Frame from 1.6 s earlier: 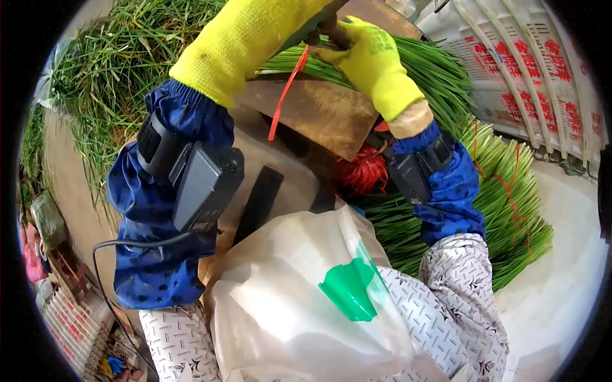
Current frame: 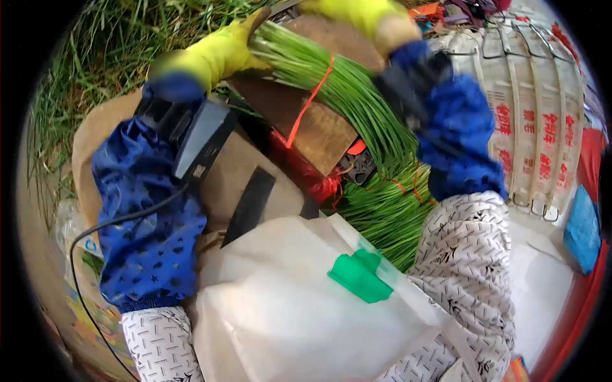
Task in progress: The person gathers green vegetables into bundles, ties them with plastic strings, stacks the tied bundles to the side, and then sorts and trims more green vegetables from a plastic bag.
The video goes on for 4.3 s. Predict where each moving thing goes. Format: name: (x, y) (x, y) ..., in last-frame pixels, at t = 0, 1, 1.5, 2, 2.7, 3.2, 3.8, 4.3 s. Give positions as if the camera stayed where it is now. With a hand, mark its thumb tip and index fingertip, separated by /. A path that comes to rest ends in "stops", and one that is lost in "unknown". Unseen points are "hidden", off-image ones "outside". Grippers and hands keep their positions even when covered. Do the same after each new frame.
tied bundle of green chives: (342, 88) (510, 306) (430, 264) (433, 268) (424, 253) (424, 253) (424, 253) hidden
length of red plastic string: hidden hidden hidden hidden hidden (334, 214) (468, 148) (284, 92)
left hand: (259, 66)/(272, 8) (154, 15)/outside (161, 32)/(169, 12) (172, 30)/(179, 14) (173, 18)/(180, 9) (158, 36)/(167, 16) (36, 140)/(39, 118) (100, 309)/(90, 302)
right hand: (301, 9)/outside (530, 260)/(528, 245) (426, 254)/(442, 265) (444, 250)/(461, 256) (446, 239)/(461, 247) (336, 196)/(338, 193) (467, 163)/(464, 159) (366, 75)/(361, 62)

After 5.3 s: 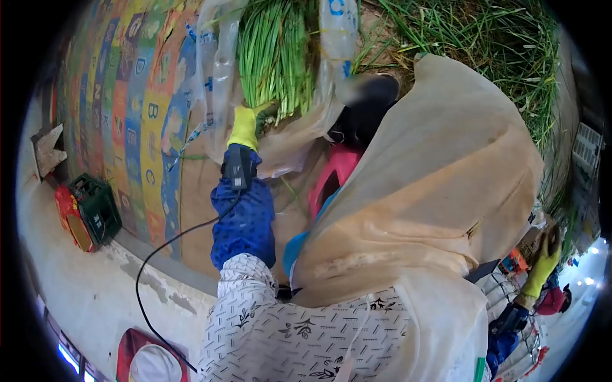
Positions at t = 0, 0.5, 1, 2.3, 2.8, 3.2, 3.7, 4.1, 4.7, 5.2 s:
loose bunch of green chives: (282, 59) (268, 63) (278, 48) (296, 45) hidden hidden hidden (529, 282) (542, 227) (515, 148)
left hand: (274, 103)/(270, 97) (255, 102)/(253, 96) (309, 129)/(269, 100) (318, 90)/(296, 70) (314, 89)/(292, 68) (360, 84)/(356, 47) unknown
right hand: (548, 237)/(557, 226) (270, 75)/(283, 51) (287, 100)/(282, 92) (325, 98)/(313, 97) (548, 326)/(562, 260) unknown

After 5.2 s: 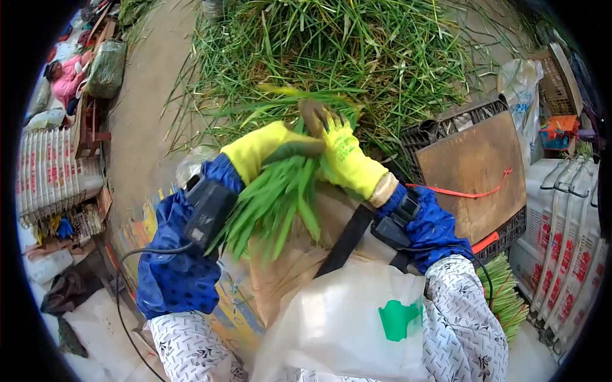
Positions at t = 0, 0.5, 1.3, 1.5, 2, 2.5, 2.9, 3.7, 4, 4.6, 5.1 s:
loose bunch of green chives: (287, 181) (285, 161) (352, 69) (333, 51) (269, 253) (272, 235) (272, 240) (281, 237) (289, 231) (290, 225) (295, 220)
left hand: (305, 164)/(325, 151) (303, 162)/(291, 152) (212, 305)/(242, 247) (223, 243)/(313, 231) (245, 319)/(273, 277) (267, 321)/(272, 302) (249, 325)/(252, 309) (248, 319)/(241, 303) (255, 318)/(248, 294) (258, 306)/(257, 289) (261, 304)/(260, 289)
right hand: (311, 174)/(311, 113) (288, 171)/(264, 119) (331, 61)/(334, 37) (311, 74)/(311, 54) (270, 331)/(231, 299) (304, 201)/(305, 130) (291, 114)/(290, 104) (245, 140)/(238, 135) (313, 19)/(316, 9) (282, 132)/(272, 125) (320, 141)/(305, 114)

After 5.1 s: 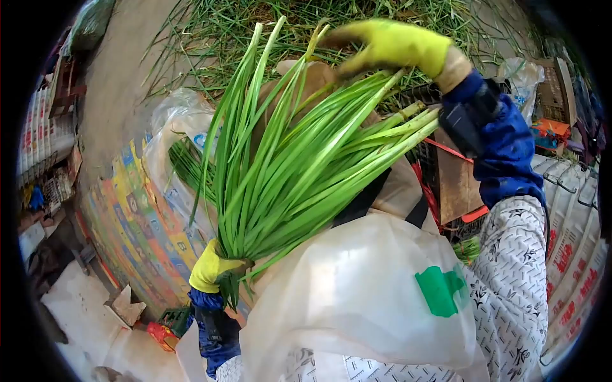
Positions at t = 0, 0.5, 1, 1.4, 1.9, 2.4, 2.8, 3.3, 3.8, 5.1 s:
loose bunch of green chives: (292, 162) (291, 174) (281, 178) (292, 167) (282, 153) (283, 152) (283, 150) (287, 156) (284, 158) (287, 165)
left hand: (247, 263)/(245, 245) (250, 277)/(236, 252) (250, 277)/(237, 253) (258, 282)/(240, 251) (248, 264)/(240, 242) (253, 259)/(248, 239) (252, 257)/(247, 237) (254, 263)/(249, 244) (258, 269)/(249, 247) (255, 271)/(237, 251)
right hand: (348, 65)/(330, 38) (368, 3)/outside (295, 65)/(290, 54) (367, 16)/(350, 13) (393, 46)/(382, 46) (401, 125)/(390, 100) (455, 46)/(466, 31) (416, 39)/(409, 28) (359, 117)/(356, 90) (329, 53)/(316, 44)

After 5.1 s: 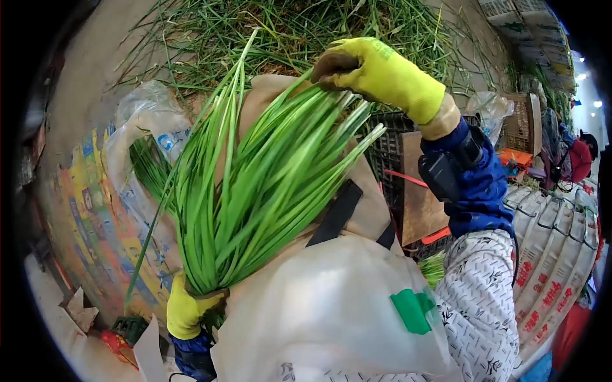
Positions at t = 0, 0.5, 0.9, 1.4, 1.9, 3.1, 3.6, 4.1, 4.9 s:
loose bunch of green chives: (258, 181) (264, 171) (257, 167) (253, 165) (251, 161) (254, 161) (244, 163) (223, 197) (282, 177)
left hand: (223, 293)/(201, 269) (222, 295)/(203, 271) (222, 290)/(216, 270) (220, 288)/(219, 271) (222, 282)/(216, 258) (226, 281)/(219, 254) (224, 290)/(213, 261) (174, 330)/(147, 267) (178, 272)/(198, 236)
right hand: (330, 73)/(318, 61) (440, 35)/(444, 35) (363, 94)/(356, 91) (447, 28)/(434, 22) (392, 94)/(373, 98) (333, 41)/(315, 40) outside (382, 89)/(376, 87) (417, 99)/(407, 94)

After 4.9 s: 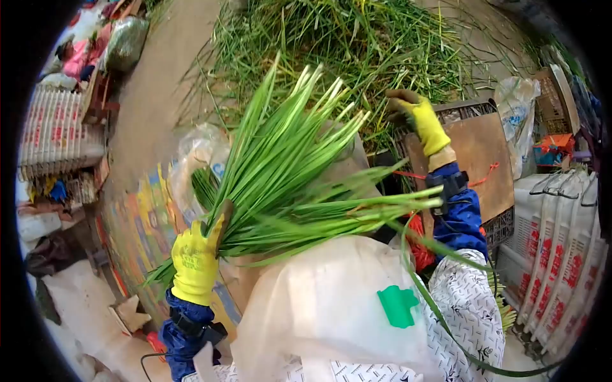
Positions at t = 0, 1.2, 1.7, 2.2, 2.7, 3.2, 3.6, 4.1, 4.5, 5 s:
loose bunch of green chives: (282, 177) (290, 177) (291, 174) (289, 170) (294, 170) (293, 164) (288, 169) (286, 168) (279, 169) (282, 170)
left hand: (207, 239)/(221, 213) (231, 251)/(231, 229) (231, 241)/(235, 219) (234, 245)/(235, 223) (239, 240)/(235, 215) (240, 238)/(234, 215) (248, 234)/(230, 212) (243, 235)/(230, 216) (245, 237)/(226, 217) (247, 240)/(225, 217)
right hand: (394, 98)/(388, 96) (296, 59)/(285, 61) (442, 25)/(445, 18) (328, 60)/(325, 58) (346, 147)/(360, 138) (386, 104)/(401, 85) (334, 118)/(335, 107) (387, 65)/(396, 56) (296, 181)/(294, 176) (331, 122)/(340, 104)

